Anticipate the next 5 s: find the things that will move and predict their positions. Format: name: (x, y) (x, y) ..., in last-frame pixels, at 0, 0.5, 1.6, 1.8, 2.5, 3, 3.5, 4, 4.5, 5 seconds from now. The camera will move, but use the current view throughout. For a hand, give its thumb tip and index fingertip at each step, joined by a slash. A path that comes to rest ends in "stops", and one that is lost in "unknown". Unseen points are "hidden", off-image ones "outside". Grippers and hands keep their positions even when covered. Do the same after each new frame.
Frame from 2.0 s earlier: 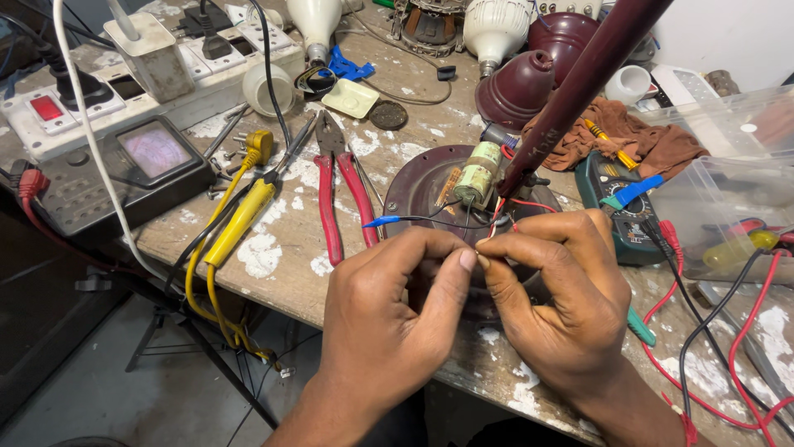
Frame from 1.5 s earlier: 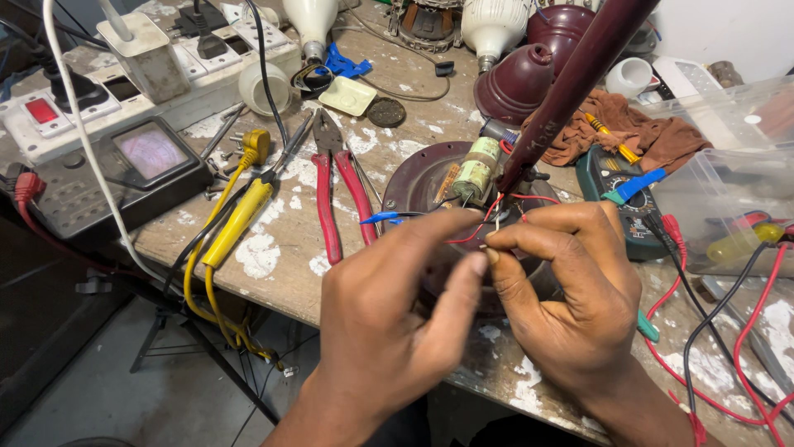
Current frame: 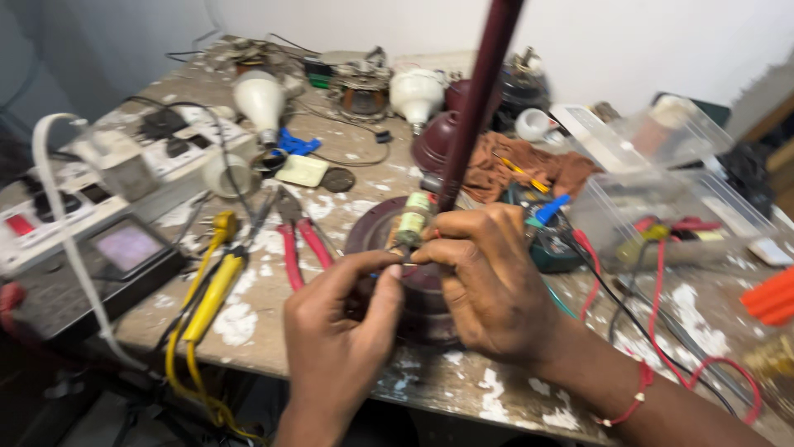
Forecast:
thin red and white fan wires: (408, 263) (418, 256) (424, 263) (424, 265) (418, 275) (405, 277) (412, 271) (416, 270) (405, 285) (409, 275)
left hand: (393, 272)/(392, 260) (401, 270)/(397, 257) (414, 281)/(408, 265) (414, 280)/(407, 267) (407, 282)/(402, 291) (389, 278)/(399, 289) (391, 293)/(386, 256) (408, 284)/(398, 266) (386, 291)/(395, 298) (392, 289)/(390, 279)
right hand: (443, 272)/(426, 252) (453, 264)/(439, 249) (439, 267)/(441, 255) (437, 268)/(440, 257) (432, 278)/(433, 269) (411, 289)/(415, 268) (423, 275)/(433, 261) (422, 279)/(432, 263) (413, 292)/(424, 272) (418, 282)/(428, 267)

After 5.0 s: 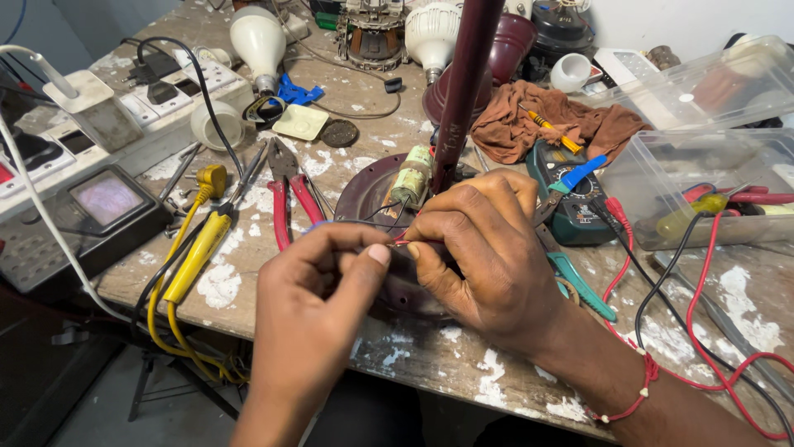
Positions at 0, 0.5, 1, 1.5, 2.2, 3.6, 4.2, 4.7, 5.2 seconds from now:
left hand: (380, 256)/(380, 245) (389, 260)/(387, 232) (383, 254)/(390, 249) (385, 260)/(388, 233) (382, 267)/(386, 281) (378, 255)/(368, 237) (399, 259)/(398, 258) (393, 257)/(380, 236) (402, 248)/(395, 244)

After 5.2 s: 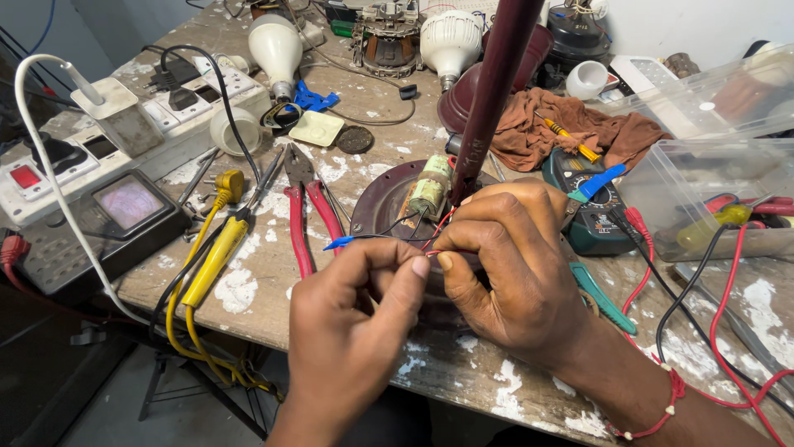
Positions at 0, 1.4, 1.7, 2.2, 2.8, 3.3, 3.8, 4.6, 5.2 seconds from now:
thin red and white fan wires: (429, 251) (426, 256) (421, 253) (424, 254) (426, 251) (432, 251) (428, 252) (425, 250) (448, 222)
left hand: (422, 258)/(415, 253) (404, 262)/(394, 244) (403, 264)/(393, 246) (408, 261)/(410, 265) (411, 261)/(416, 272) (419, 269)/(411, 251) (416, 268)/(417, 253) (415, 260)/(417, 265) (428, 237)/(416, 248)
right hand: (434, 255)/(450, 238) (435, 269)/(442, 251) (428, 263)/(440, 247) (423, 270)/(434, 241) (431, 271)/(434, 254) (432, 259)/(444, 246) (440, 260)/(447, 250) (427, 259)/(443, 244) (444, 245)/(464, 232)

